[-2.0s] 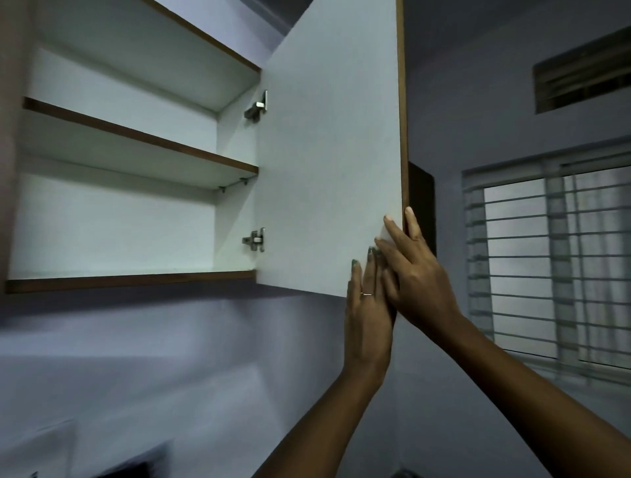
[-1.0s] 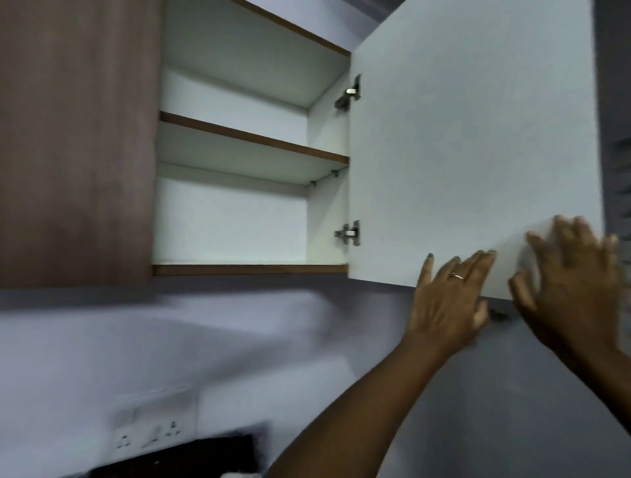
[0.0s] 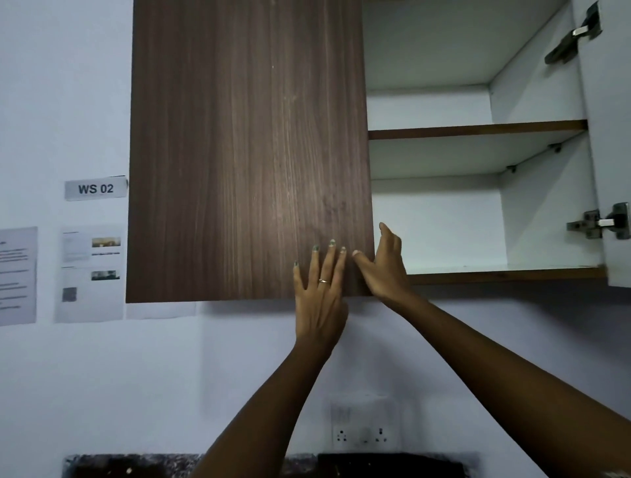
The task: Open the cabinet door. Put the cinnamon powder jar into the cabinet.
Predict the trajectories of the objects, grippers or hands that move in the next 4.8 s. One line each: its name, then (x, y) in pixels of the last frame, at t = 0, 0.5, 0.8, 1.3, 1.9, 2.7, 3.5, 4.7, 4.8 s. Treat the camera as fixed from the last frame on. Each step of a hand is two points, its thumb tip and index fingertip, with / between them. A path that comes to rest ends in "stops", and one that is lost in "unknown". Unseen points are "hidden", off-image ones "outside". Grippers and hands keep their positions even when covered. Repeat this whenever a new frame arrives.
wooden cabinet door with white inner face: (249, 148) (247, 158) (249, 153) (231, 132) outside outside outside hidden hidden
left hand: (344, 295)/(338, 247) (322, 302)/(332, 252) (320, 307)/(326, 255) (295, 324)/(280, 249) outside outside outside outside outside
right hand: (355, 249)/(382, 220) (354, 264)/(367, 240) (355, 264)/(374, 234) (321, 268)/(356, 216) outside outside outside outside outside

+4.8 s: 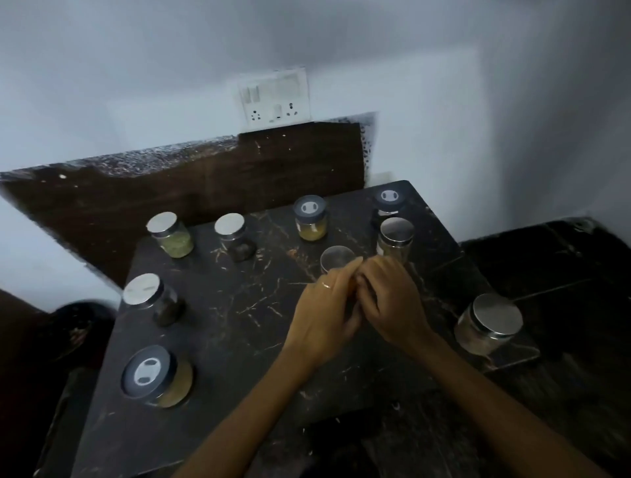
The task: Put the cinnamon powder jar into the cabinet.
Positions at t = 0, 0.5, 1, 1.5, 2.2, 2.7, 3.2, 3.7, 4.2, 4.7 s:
steel-lidded glass jar labeled Cinnamon: (488, 324) (488, 324) (484, 318) (465, 295) (323, 240) (289, 238) (299, 231) (282, 235) (285, 231) (260, 227)
left hand: (367, 301)/(365, 255) (431, 339)/(424, 288) (487, 357)/(472, 309) (470, 332)/(454, 289) (349, 287)/(322, 254) (301, 275)/(308, 258) (293, 263)/(325, 258) (272, 258)/(329, 264) (279, 265)/(303, 252) (264, 273)/(275, 244)
right hand: (360, 277)/(356, 280) (444, 308)/(448, 276) (467, 333)/(501, 285) (443, 312)/(472, 271) (319, 237)/(314, 192) (308, 193)/(288, 184) (320, 216)/(292, 213) (307, 215)/(283, 220) (293, 213)/(279, 207) (291, 264)/(272, 216)

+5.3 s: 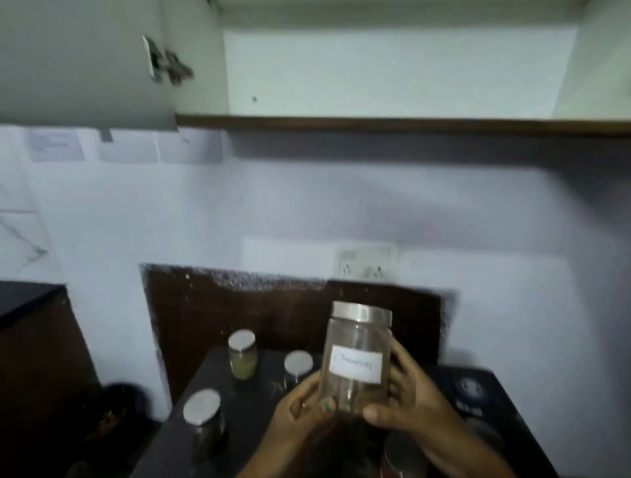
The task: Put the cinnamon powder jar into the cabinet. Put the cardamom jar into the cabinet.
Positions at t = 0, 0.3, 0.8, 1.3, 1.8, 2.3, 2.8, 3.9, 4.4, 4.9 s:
steel-lidded glass jar labeled Cinnamon: (356, 359) (335, 248) (229, 92) (208, 73) (212, 85) stops
steel-lidded glass jar labeled Cinnamon: (483, 436) (483, 436) (483, 436) (483, 436) (483, 436) (483, 436) (483, 436) (483, 436) (475, 460) (476, 442)
left hand: (351, 420)/(345, 381) (324, 309)/(306, 269) (217, 134)/(213, 111) (211, 102)/(214, 93) (213, 109)/(202, 101) (212, 108)/(189, 98) (226, 160)/(216, 141) outside/(488, 464) outside/(455, 454) (507, 469)/(458, 438)
right hand: (362, 426)/(370, 335) (337, 325)/(358, 234) (238, 141)/(261, 82) (213, 105)/(235, 60) (219, 107)/(240, 78) (222, 110)/(238, 93) (247, 144)/(240, 131) (535, 457)/(530, 436) outside/(497, 467) outside/(493, 460)

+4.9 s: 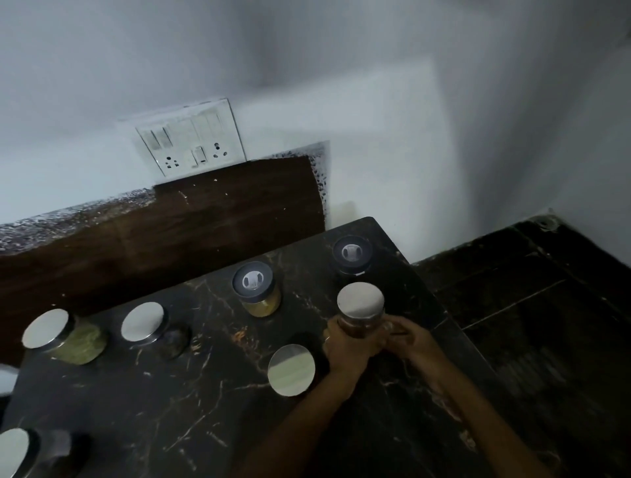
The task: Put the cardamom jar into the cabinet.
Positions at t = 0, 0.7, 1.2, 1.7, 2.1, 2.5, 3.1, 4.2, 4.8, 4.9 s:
steel-lidded glass jar labeled Cinnamon: (360, 310) (233, 306) (134, 321) (109, 339) (95, 344) (92, 337) outside hidden hidden hidden
left hand: (389, 328)/(344, 312) (217, 298)/(255, 293) (123, 326)/(169, 310) (83, 344)/(139, 314) (60, 337)/(114, 318) (52, 331)/(110, 310) outside unknown
right hand: (376, 339)/(377, 319) (241, 348)/(249, 310) (136, 369)/(169, 313) (79, 417)/(168, 330) (93, 404)/(153, 321) (96, 394)/(149, 312) outside unknown

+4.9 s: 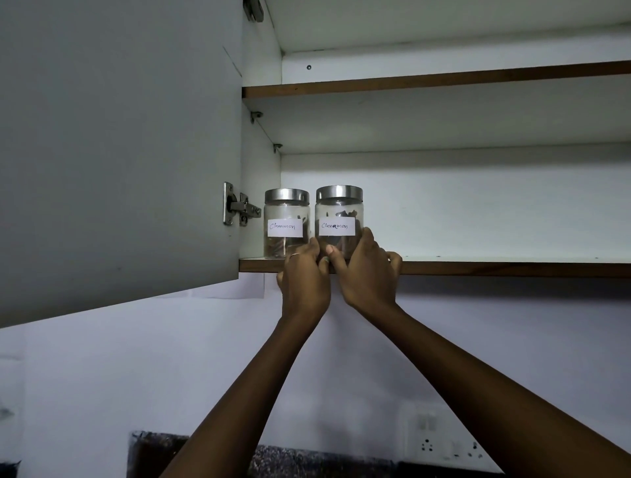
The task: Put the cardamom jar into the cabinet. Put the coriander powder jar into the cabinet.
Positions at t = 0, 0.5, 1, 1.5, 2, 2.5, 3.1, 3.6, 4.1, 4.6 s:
left hand: (319, 253)/(317, 238) (323, 258)/(314, 236) (331, 272)/(317, 242) (317, 422)/(326, 398) outside unknown
right hand: (332, 241)/(361, 230) (331, 243)/(366, 237) (336, 259)/(371, 234) (357, 417)/(356, 385) outside unknown

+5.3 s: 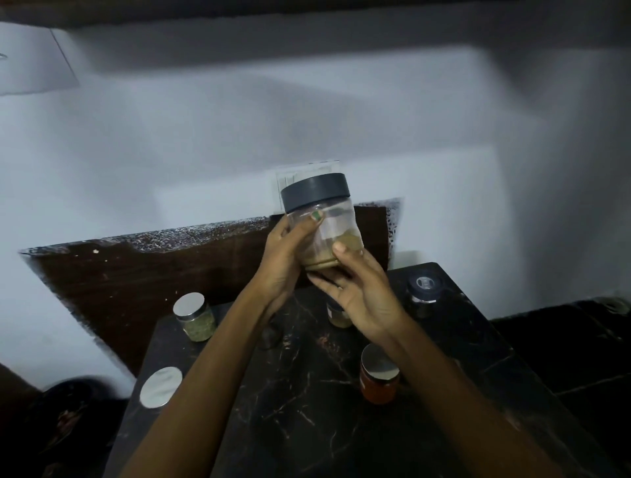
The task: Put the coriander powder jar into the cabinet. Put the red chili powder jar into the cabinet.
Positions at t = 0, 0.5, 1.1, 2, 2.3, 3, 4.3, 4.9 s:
gray-lidded jar labeled Coriander Powder: (322, 221) (311, 204) (306, 194) outside outside outside hidden hidden
left hand: (324, 221)/(321, 215) (302, 213)/(316, 209) (280, 201)/(300, 200) outside outside outside (338, 264)/(338, 242) (396, 402)/(371, 360)
right hand: (332, 250)/(328, 236) (325, 240)/(333, 215) (287, 238)/(341, 201) outside outside outside (371, 231)/(369, 207) (395, 401)/(391, 370)

